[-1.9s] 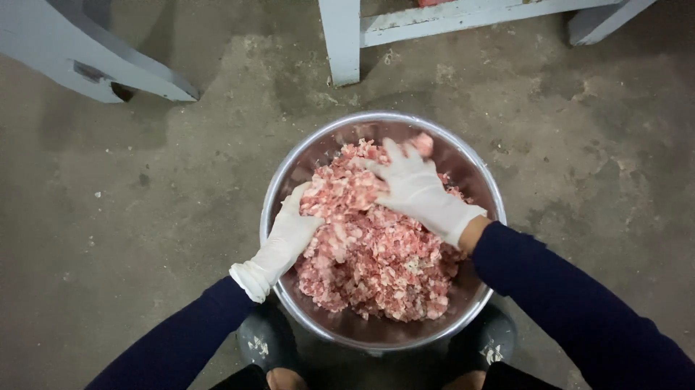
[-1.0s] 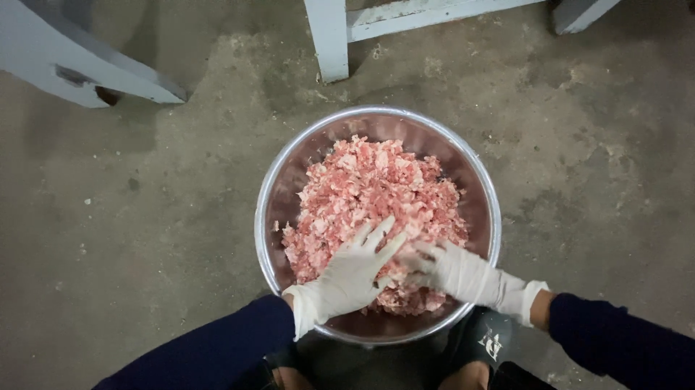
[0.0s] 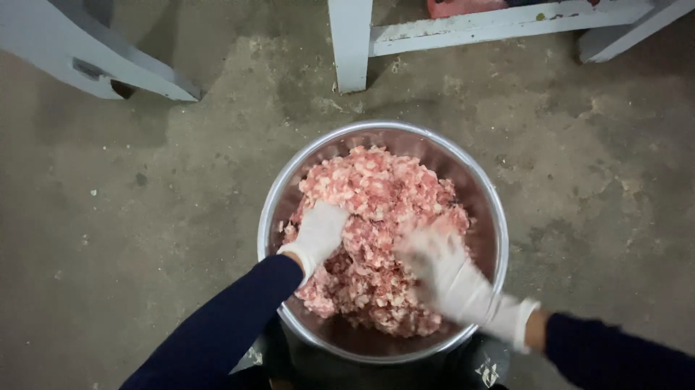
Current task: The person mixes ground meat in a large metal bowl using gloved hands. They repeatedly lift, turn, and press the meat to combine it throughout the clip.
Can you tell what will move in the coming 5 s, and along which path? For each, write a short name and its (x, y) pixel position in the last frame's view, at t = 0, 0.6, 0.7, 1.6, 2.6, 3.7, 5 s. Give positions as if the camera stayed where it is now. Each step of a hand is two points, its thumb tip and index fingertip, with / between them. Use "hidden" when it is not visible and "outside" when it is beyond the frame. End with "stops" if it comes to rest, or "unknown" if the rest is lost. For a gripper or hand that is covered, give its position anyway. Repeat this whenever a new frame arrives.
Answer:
pink ground meat: (376, 238) (364, 219) (364, 220) (368, 217) (369, 219) (376, 201) (367, 250)
left hand: (336, 224)/(341, 223) (338, 207)/(341, 177) (340, 221)/(332, 194) (362, 159)/(330, 136) (351, 298)/(369, 269) (333, 121)/(335, 137) (333, 323)/(352, 291)
right hand: (406, 279)/(391, 246) (367, 205)/(358, 185) (366, 173)/(367, 140) (378, 239)/(395, 156) (426, 257)/(363, 247) (354, 98)/(371, 119) (425, 273)/(406, 275)

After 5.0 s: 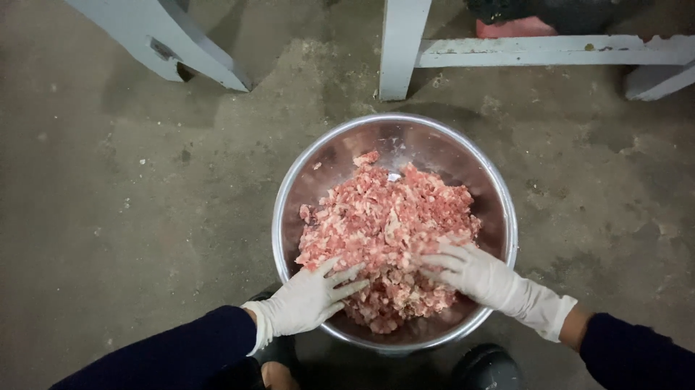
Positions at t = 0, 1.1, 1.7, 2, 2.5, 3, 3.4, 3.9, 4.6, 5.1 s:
pink ground meat: (388, 244) (390, 241) (394, 242) (396, 242) (394, 240) (396, 234) (390, 235) (390, 227) (388, 227) (409, 242)
left hand: (346, 307)/(368, 280) (349, 242)/(319, 218) (343, 196)/(337, 164) (375, 191)/(357, 159) (382, 194)/(380, 191) (349, 273)/(360, 248) (355, 234)/(354, 197) (309, 213)/(307, 226) (349, 190)/(338, 193) (409, 285)/(408, 234)
right hand: (441, 276)/(423, 273) (360, 235)/(343, 220) (428, 252)/(410, 219) (425, 241)/(396, 212) (403, 171)/(393, 160) (387, 226)/(356, 211) (412, 236)/(412, 209) (412, 162)/(408, 154) (425, 118)/(392, 135) (427, 194)/(408, 186)

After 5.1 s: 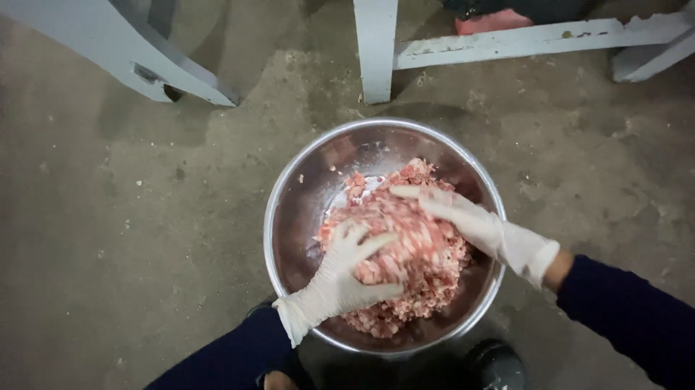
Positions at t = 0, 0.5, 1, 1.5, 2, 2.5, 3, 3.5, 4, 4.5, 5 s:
pink ground meat: (395, 249) (400, 236) (393, 224) (387, 226) (405, 207) (421, 205) (428, 198) (419, 198) (408, 210) (400, 223) (395, 226)
left hand: (400, 291)/(396, 240) (385, 318)/(404, 306) (343, 277)/(371, 265) (378, 284)/(364, 247) (450, 304)/(432, 295) (384, 181)/(394, 181) (409, 118)/(397, 126) (465, 111)/(442, 125) (406, 135)/(422, 130) (386, 268)/(404, 223) (354, 269)/(361, 260)
right hand: (407, 202)/(391, 193) (416, 316)/(404, 269) (410, 251)/(360, 230) (379, 201)/(334, 189) (348, 233)/(325, 226) (442, 214)/(437, 201) (524, 194)/(509, 184) (479, 172)/(473, 176) (431, 211)/(462, 177) (393, 295)/(404, 213) (423, 241)/(396, 218)

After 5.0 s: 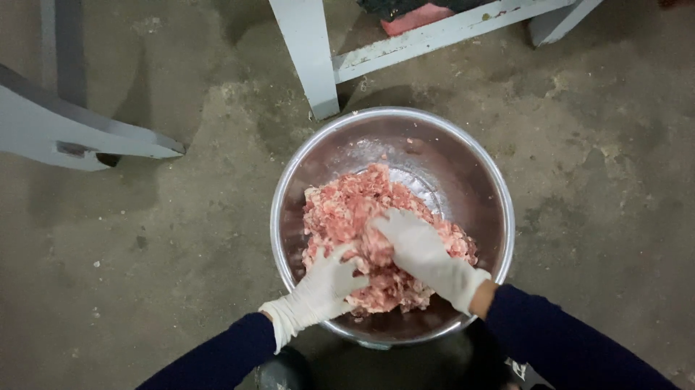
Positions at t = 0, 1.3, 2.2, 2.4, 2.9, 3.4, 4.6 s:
pink ground meat: (378, 241) (379, 237) (382, 228) (383, 229) (375, 213) stops
left hand: (352, 295)/(355, 283) (336, 224)/(348, 212) (358, 292)/(331, 230) (364, 291)/(346, 228) (378, 274)/(370, 250) (367, 246)/(371, 220) (340, 240)/(335, 201)
right hand: (409, 247)/(377, 232) (420, 245)/(396, 232) (457, 220)/(470, 223) (449, 212)/(448, 208) (342, 191)/(348, 151) (385, 275)/(400, 189) (415, 193)/(423, 177)

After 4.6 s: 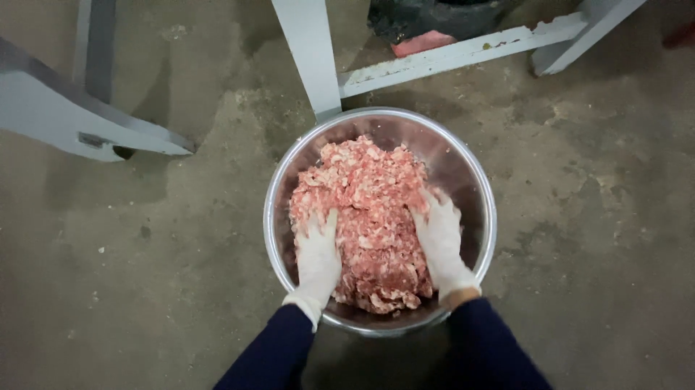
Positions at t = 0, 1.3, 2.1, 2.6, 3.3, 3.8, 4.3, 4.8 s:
left hand: (333, 245)/(331, 208) (345, 255)/(348, 235) (344, 242)/(340, 215) (380, 265)/(392, 230) (323, 205)/(318, 176) (354, 271)/(326, 241) (346, 200)/(345, 178) (357, 259)/(342, 231)
right hand: (409, 206)/(418, 191) (356, 230)/(346, 210) (364, 215)/(355, 206) (405, 252)/(404, 218) (367, 193)/(358, 165) (375, 303)/(374, 254) (369, 218)/(359, 188) (400, 256)/(418, 223)

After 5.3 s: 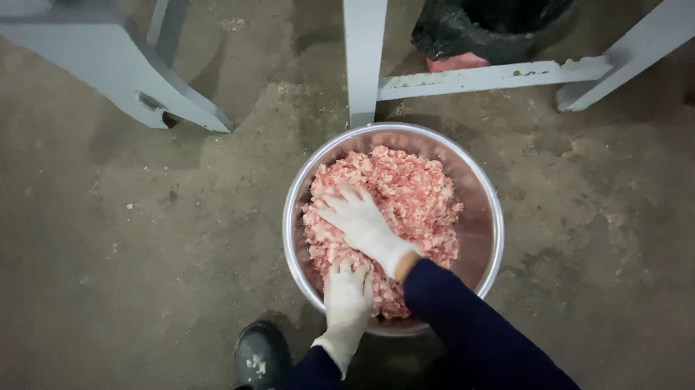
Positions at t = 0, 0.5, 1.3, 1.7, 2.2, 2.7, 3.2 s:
left hand: (368, 276)/(366, 270) (361, 252)/(344, 240) (338, 241)/(335, 219) (379, 259)/(370, 225) (388, 221)/(379, 197) (322, 196)/(365, 191) (392, 235)/(375, 192)
right hand: (339, 233)/(322, 205) (388, 229)/(395, 205) (353, 239)/(342, 204) (391, 213)/(386, 199) (406, 196)/(398, 188) (380, 211)/(374, 197) (375, 197)/(372, 179)

